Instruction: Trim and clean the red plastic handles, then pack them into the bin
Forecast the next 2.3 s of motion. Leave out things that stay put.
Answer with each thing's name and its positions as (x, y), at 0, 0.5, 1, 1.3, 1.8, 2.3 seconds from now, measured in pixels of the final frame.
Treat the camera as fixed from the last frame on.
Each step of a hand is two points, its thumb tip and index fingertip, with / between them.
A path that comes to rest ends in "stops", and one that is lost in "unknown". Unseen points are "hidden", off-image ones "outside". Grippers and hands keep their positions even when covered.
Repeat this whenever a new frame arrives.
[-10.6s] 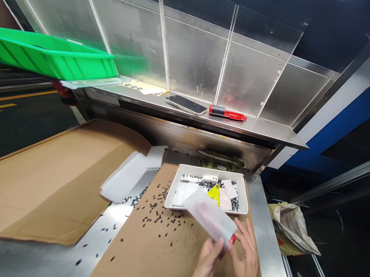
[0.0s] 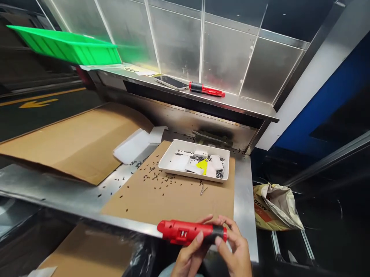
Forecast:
red plastic handle with black grip: (192, 233) (175, 209) (167, 184) (177, 182) (179, 180) (158, 160)
left hand: (201, 232)/(207, 217) (188, 205)/(191, 199) (169, 181)/(173, 178) (177, 179)/(181, 177) (179, 175)/(185, 175) (166, 163)/(165, 161)
right hand: (217, 238)/(211, 233) (196, 201)/(194, 197) (190, 190)/(184, 190) (185, 190)/(180, 189) (188, 192)/(190, 187) (201, 189)/(204, 188)

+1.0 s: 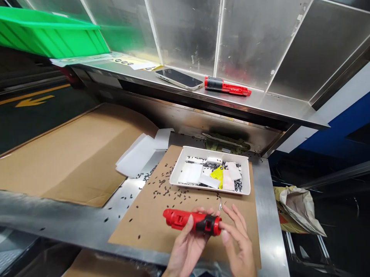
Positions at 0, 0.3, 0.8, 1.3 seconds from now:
red plastic handle with black grip: (192, 222) (203, 217) (205, 213) (175, 185)
left hand: (194, 218)/(198, 212) (202, 211)/(207, 208) (205, 206)/(211, 203) (187, 192)/(182, 182)
right hand: (224, 232)/(214, 226) (217, 231)/(208, 225) (221, 235)/(220, 221) (222, 203)/(224, 201)

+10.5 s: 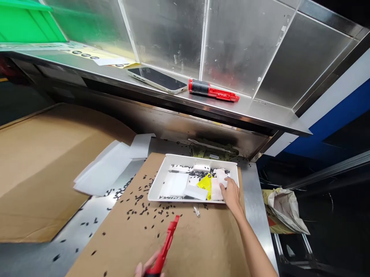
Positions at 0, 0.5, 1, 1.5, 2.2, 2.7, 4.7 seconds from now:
red plastic handle with black grip: hidden hidden (216, 249) (228, 246) (227, 246) (229, 247) (227, 243)
white foam wiping pad: (222, 178) (238, 183) (262, 215) (250, 232) (248, 229) (242, 246) (233, 252)
right hand: (222, 185)/(223, 180) (242, 185)/(237, 178) (262, 217)/(267, 203) (242, 233)/(244, 226) (239, 231)/(242, 226) (238, 249)/(235, 241) (233, 246)/(228, 238)

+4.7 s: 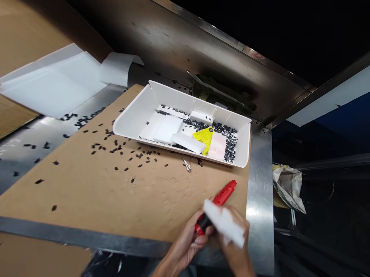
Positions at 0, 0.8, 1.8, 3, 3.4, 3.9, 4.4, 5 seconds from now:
red plastic handle with black grip: (216, 206) (216, 206) (219, 209) (215, 206) (210, 197) stops
white foam wiping pad: (224, 223) (222, 232) (249, 191) (243, 201) (232, 192) (238, 195) (218, 193) (240, 203)
left hand: (205, 207)/(215, 205) (209, 204)/(214, 211) (223, 214)/(218, 203) (214, 212)/(215, 199) (206, 199)/(211, 197) (206, 199)/(210, 195) (207, 200)/(211, 196) (208, 199)/(208, 195)
right hand: (223, 212)/(219, 202) (226, 210)/(221, 202) (237, 198)/(239, 197) (237, 199)/(234, 193) (228, 194)/(227, 188) (228, 194)/(222, 189) (225, 196)/(222, 189) (232, 206)/(231, 203)

